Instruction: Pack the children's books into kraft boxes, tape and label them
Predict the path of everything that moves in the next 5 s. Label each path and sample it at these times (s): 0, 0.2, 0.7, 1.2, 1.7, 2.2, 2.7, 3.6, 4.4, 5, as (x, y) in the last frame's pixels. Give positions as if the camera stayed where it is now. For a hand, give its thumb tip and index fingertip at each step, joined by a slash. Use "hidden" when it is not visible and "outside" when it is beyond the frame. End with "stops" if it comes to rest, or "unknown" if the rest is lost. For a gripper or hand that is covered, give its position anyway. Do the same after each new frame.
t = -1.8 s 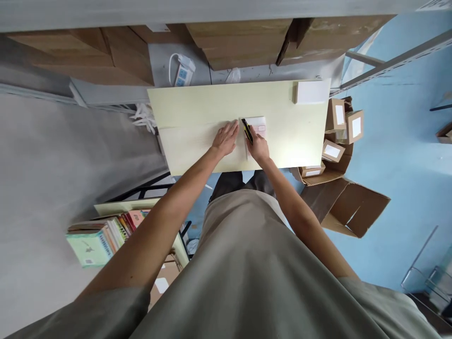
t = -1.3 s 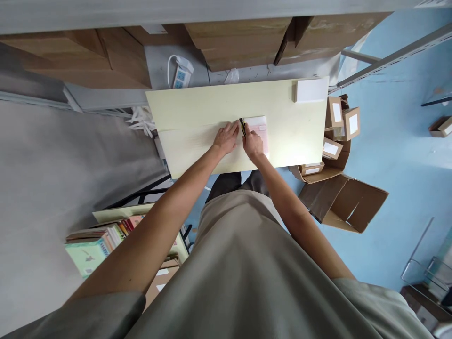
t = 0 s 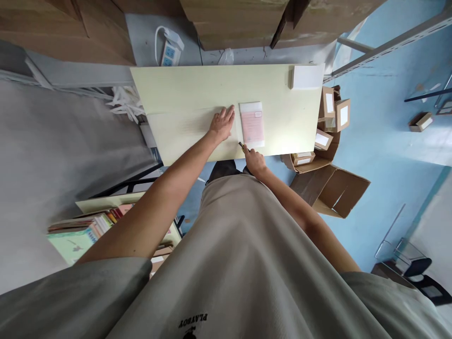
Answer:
yellow and black utility knife: (244, 148) (242, 159) (249, 111) outside outside stops
pink book in translucent wrap: (252, 124) (252, 124) (252, 124) (252, 124) (252, 124) (252, 125) (276, 118) (289, 107) (312, 128) (280, 127)
left hand: (241, 136)/(238, 111) (242, 136)/(238, 110) (236, 132)/(234, 102) outside (237, 128)/(230, 113) (251, 140)/(244, 128) unknown
right hand: (250, 156)/(244, 145) (248, 165)/(242, 158) (249, 125)/(249, 97) outside (251, 91)/(248, 81) (258, 126)/(258, 125) (279, 120)/(278, 115) unknown

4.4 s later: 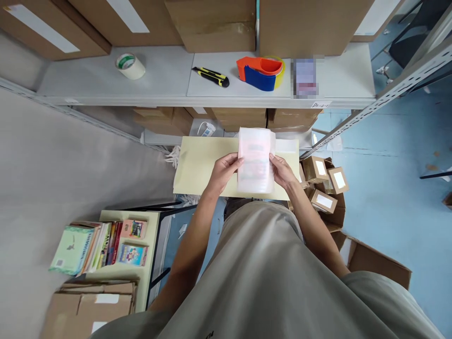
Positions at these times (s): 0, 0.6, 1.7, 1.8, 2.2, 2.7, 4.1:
pink book in translucent wrap: (255, 161) (246, 165) (193, 152) (194, 150) (196, 153) stops
left hand: (246, 159)/(243, 156) (237, 165)/(236, 157) (189, 155)/(189, 149) (189, 155)/(189, 151) (179, 173)/(181, 169) (161, 234)/(164, 228) outside/(98, 337)
right hand: (269, 154)/(261, 161) (250, 161)/(253, 157) (197, 157)/(201, 152) (196, 157)/(201, 152) (194, 167)/(197, 166) (176, 215)/(183, 212) (107, 318)/(116, 309)

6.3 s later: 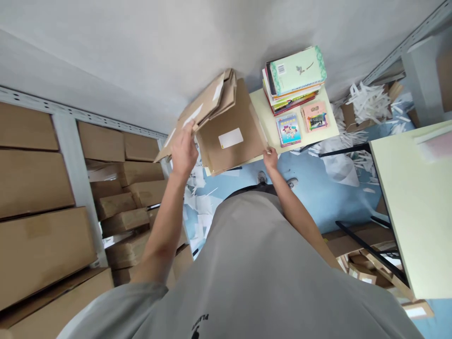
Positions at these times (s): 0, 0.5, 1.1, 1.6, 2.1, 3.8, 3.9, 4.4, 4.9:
small kraft box with white labels: hidden hidden hidden hidden (248, 141) hidden (242, 144) (300, 154) (376, 193)
bunch of large flattened cartons: (196, 113) (222, 123) (205, 115) (215, 121) (207, 120) (202, 115) (203, 115) (227, 122) (227, 122)
left hand: (191, 137)/(193, 120) (235, 159)/(238, 147) (200, 144)/(201, 127) (218, 148)/(221, 134) (210, 147)/(212, 133) (199, 137)/(195, 120) (200, 138)/(195, 119) (231, 171)/(237, 159) (343, 157)/(342, 144)
right hand: (264, 150)/(265, 147) (259, 143)/(260, 143) (260, 147)/(265, 148) (255, 131)/(257, 136) (259, 141)/(261, 142) unknown

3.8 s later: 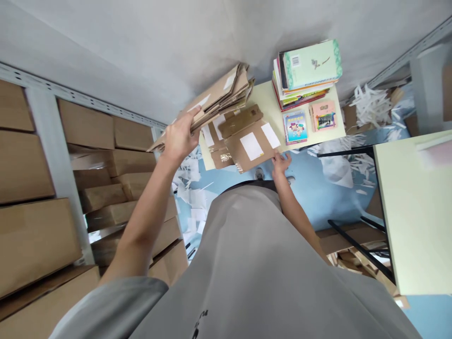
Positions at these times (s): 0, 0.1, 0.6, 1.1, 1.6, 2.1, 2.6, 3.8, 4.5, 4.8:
small kraft box with white labels: hidden (246, 139) (307, 153) (368, 194) (418, 211) (431, 211) (447, 223) (438, 213) (426, 216) (423, 214)
bunch of large flattened cartons: (205, 104) (206, 104) (231, 114) stops
left hand: (203, 127)/(200, 109) (204, 129)/(200, 108) (233, 167)/(240, 155) (356, 159)/(353, 146) (427, 186)/(422, 180) outside outside outside/(443, 198) (450, 200)/outside (451, 200)/outside

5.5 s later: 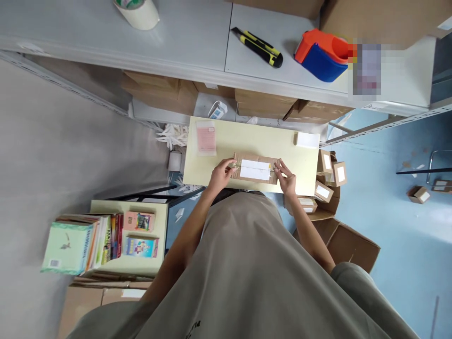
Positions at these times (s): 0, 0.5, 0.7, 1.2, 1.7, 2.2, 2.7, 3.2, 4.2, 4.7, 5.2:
orange and blue tape dispenser: (323, 56) (323, 56) (323, 56) (323, 56) (316, 54) (283, 129) (252, 155) (236, 171) (244, 166) (247, 167) (247, 169)
left hand: (234, 168)/(236, 162) (234, 167)/(237, 162) (234, 167)/(237, 162) (236, 159)/(238, 153) (291, 99)/(299, 87) (277, 153)/(270, 151) (240, 168)/(242, 165) (209, 159)/(222, 163) (230, 156)/(229, 163) (238, 161)/(236, 164) (237, 164)/(235, 161)
right hand: (275, 169)/(273, 164) (274, 168)/(273, 165) (274, 169)/(274, 165) (280, 163)/(281, 154) (308, 55)/(315, 52) (277, 148)/(275, 139) (244, 166)/(255, 161) (230, 185)/(248, 176) (234, 170)/(264, 175) (237, 170)/(265, 177) (237, 173)/(266, 179)

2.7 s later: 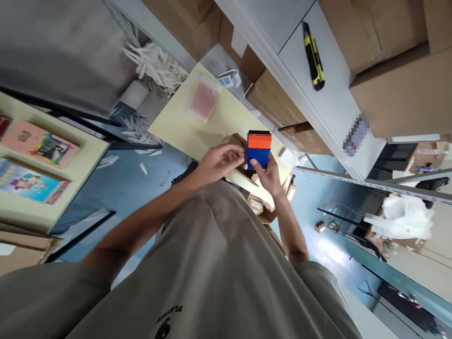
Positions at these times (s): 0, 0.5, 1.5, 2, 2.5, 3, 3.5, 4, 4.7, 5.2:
small kraft box with white labels: (239, 153) (239, 153) (236, 156) (239, 159) (239, 162) (240, 162) (242, 164) (244, 169) (244, 169) (240, 168)
orange and blue tape dispenser: (258, 151) (237, 158) (250, 158) (251, 159) (250, 162) (247, 166) (246, 167) (248, 170) (264, 179) (258, 176)
left hand: (247, 158)/(243, 155) (225, 133)/(226, 142) (226, 138)/(219, 143) (229, 146)/(225, 147) (228, 149)/(225, 144) (234, 175)/(238, 136) (236, 172)/(253, 141) (233, 166)/(249, 148) (231, 166)/(243, 145) (233, 155)/(230, 157)
right hand: (251, 158)/(254, 158) (229, 169)/(243, 167) (241, 157)/(264, 175) (241, 158)/(262, 176) (240, 160)/(262, 179) (238, 165)/(258, 183) (239, 168)/(257, 183) (242, 171)/(258, 185) (255, 178)/(269, 188) (257, 177)/(261, 174)

